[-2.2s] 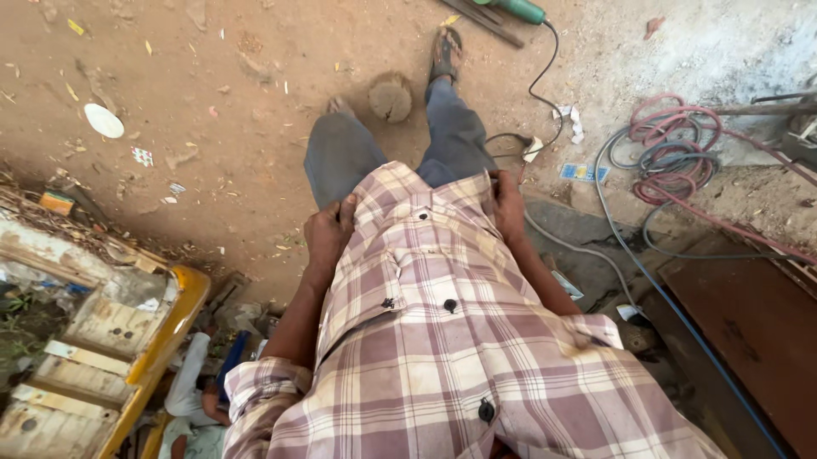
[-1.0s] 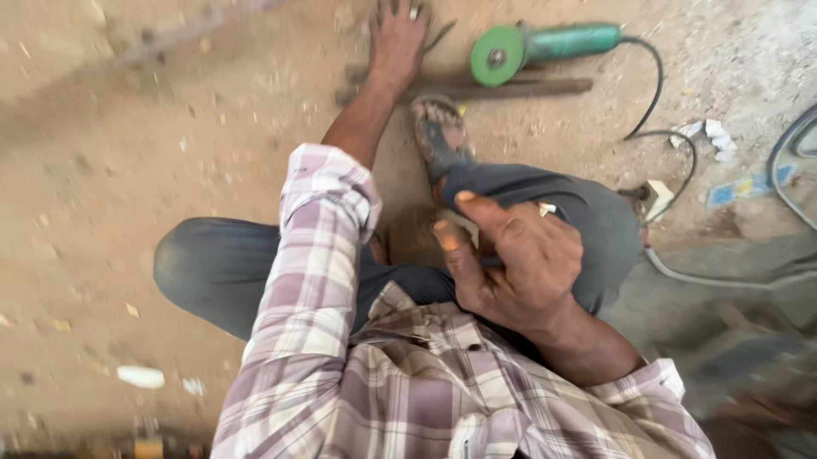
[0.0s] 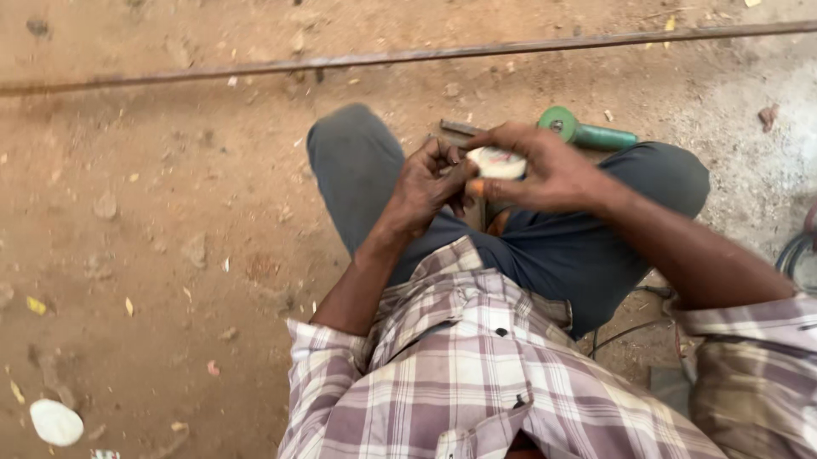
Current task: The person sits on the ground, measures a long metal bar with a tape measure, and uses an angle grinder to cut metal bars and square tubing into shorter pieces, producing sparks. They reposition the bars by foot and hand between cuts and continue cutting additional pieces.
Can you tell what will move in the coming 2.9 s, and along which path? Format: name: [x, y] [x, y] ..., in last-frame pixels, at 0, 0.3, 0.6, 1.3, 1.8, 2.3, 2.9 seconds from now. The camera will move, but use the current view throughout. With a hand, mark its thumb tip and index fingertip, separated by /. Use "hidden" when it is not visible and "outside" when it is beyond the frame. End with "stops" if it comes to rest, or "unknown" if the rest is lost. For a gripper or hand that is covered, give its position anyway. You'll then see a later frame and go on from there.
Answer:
tape measure: [495, 162] [645, 39] [749, 25] [614, 40] [624, 25] [565, 52] [554, 57]
thin metal scriber: hidden hidden hidden hidden [644, 0] [584, 34] [577, 42]
left hand: [469, 163]/[460, 160] [268, 128]/[271, 134] [101, 75]/[98, 77] [230, 94]/[246, 93] [159, 57]/[171, 49] [154, 71]/[155, 66] [164, 74]/[161, 69]
right hand: [483, 192]/[473, 145] [609, 71]/[617, 38] [709, 36]/[708, 13] [607, 39]/[613, 43] [614, 23]/[632, 14] [566, 51]/[582, 54] [560, 55]/[575, 53]

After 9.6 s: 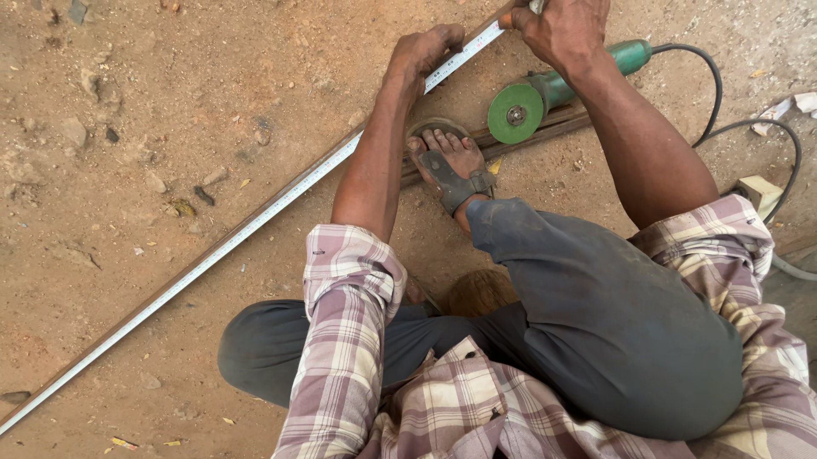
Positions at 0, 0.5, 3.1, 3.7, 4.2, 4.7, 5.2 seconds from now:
green angle grinder: [555, 91] [555, 91] [555, 91] [555, 91] [555, 91] [543, 74] [535, 98]
tape measure: [523, 13] [526, 10] [437, 174] [440, 204] [539, 182] [605, 227] [605, 227]
long rusty square metal bar: [274, 199] [274, 199] hidden [287, 185] [306, 162] [345, 125] [371, 65]
thin metal scriber: hidden outside [462, 119] hidden hidden hidden hidden
right hand: [504, 23]/[521, 12] [511, 17]/outside [446, 181]/[444, 162] [447, 216]/[412, 163] [525, 194]/[529, 181] [569, 91]/[575, 44] [562, 144]/[569, 108]

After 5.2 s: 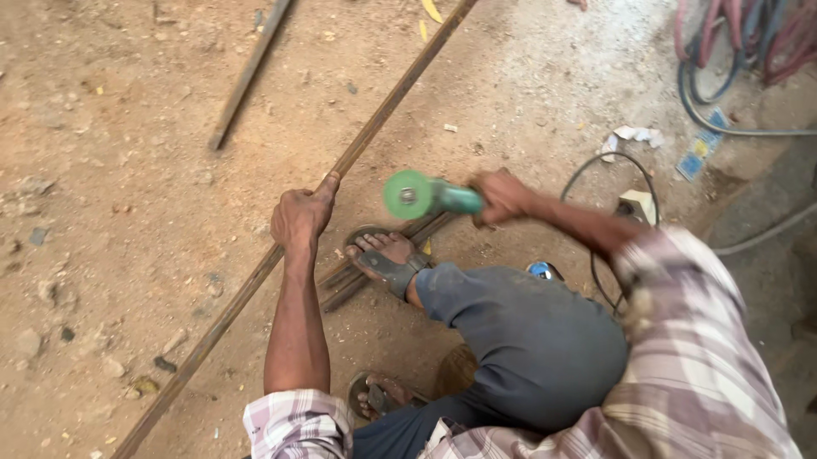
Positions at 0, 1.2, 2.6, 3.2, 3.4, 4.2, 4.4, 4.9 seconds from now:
green angle grinder: [444, 198] [458, 200] [454, 195] [450, 190] [448, 187] [441, 180] [442, 179] [505, 141]
long rusty square metal bar: [306, 214] [285, 309] [293, 300] [298, 294] [302, 288] [314, 276] [308, 277] [273, 323]
left hand: [339, 170]/[317, 202] [375, 197]/[361, 223] [379, 193]/[358, 224] [351, 220]/[352, 203] [350, 222]/[354, 204] [361, 219]/[356, 206] [359, 221]/[354, 205] [229, 339]/[236, 363]
right hand: [476, 223]/[470, 196] [459, 195]/[451, 206] [436, 224]/[436, 191] [429, 221]/[431, 190] [426, 217]/[426, 191] [418, 215]/[420, 182] [424, 209]/[426, 174] [487, 164]/[486, 146]

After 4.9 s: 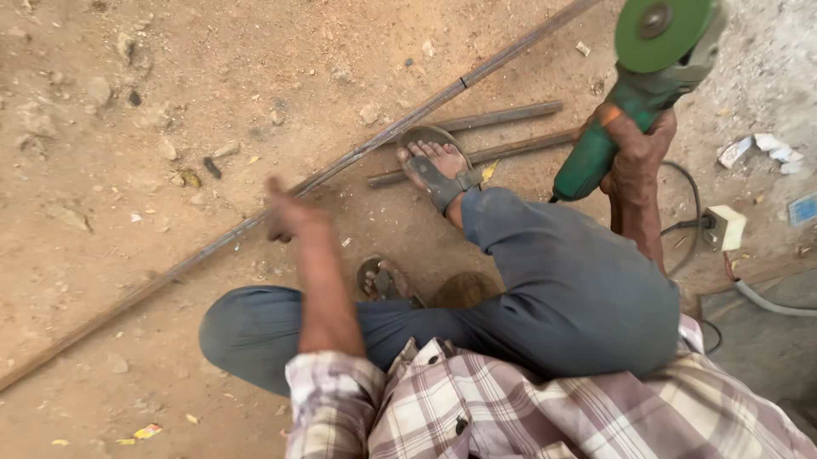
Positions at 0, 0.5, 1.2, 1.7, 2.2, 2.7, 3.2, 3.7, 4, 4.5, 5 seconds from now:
green angle grinder: [632, 96] [687, 188] [722, 249] [713, 271] [694, 262] [683, 241] [648, 218] [647, 209] [642, 199] [634, 169] [596, 155]
long rusty square metal bar: [319, 179] [322, 149] [634, 277] [708, 318] [708, 318] [708, 318] [708, 318] [274, 147] [213, 192] [244, 154] [244, 154]
rusty square metal bar section: hidden hidden [185, 132] [422, 14] [488, 47] [361, 113] [216, 169] [258, 150] [261, 136] [214, 156] [221, 114]
left hand: [273, 176]/[271, 199] [99, 216]/[152, 189] outside [340, 51]/[305, 48] [359, 124]/[330, 95] [282, 158]/[266, 148] [245, 210]/[200, 150] [362, 97]/[358, 73] [287, 142]/[283, 125] [211, 223]/[155, 177] [375, 65]/[357, 36]
right hand: [606, 111]/[614, 90] [662, 198]/[670, 171] [689, 251]/[699, 234] [685, 267]/[705, 250] [665, 260]/[685, 244] [655, 244]/[678, 227] [610, 241]/[635, 231] [604, 232]/[625, 224] [600, 222]/[624, 214] [581, 197]/[605, 184] [563, 181]/[586, 166]

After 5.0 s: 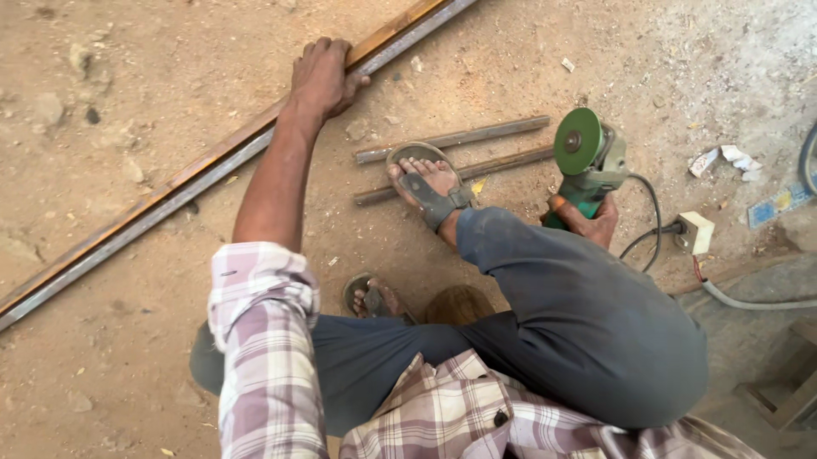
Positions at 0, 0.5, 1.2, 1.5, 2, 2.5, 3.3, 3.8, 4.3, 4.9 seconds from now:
green angle grinder: [585, 176] [580, 174] [556, 121] [532, 90] [524, 72] [518, 64] [522, 59] [514, 64] [509, 44] [514, 64]
long rusty square metal bar: [230, 166] [275, 151] [269, 169] [269, 167] [262, 170] stops
rusty square metal bar section: [223, 150] [278, 141] [258, 189] [246, 185] [225, 205] stops
left hand: [367, 84]/[346, 54] [354, 88]/[357, 72] [346, 135]/[326, 105] [361, 135]/[327, 106] [363, 133]/[332, 103] [362, 132]/[330, 104] [351, 129]/[329, 107] [358, 132]/[326, 110] [340, 138]/[316, 112] [337, 142]/[311, 115]
right hand: [554, 200]/[574, 185] [553, 193]/[572, 177] [533, 137]/[551, 108] [512, 110]/[526, 77] [506, 95]/[515, 61] [501, 88]/[503, 52] [505, 84]/[514, 46] [500, 91]/[509, 54] [498, 81]/[509, 37] [498, 93]/[518, 45]

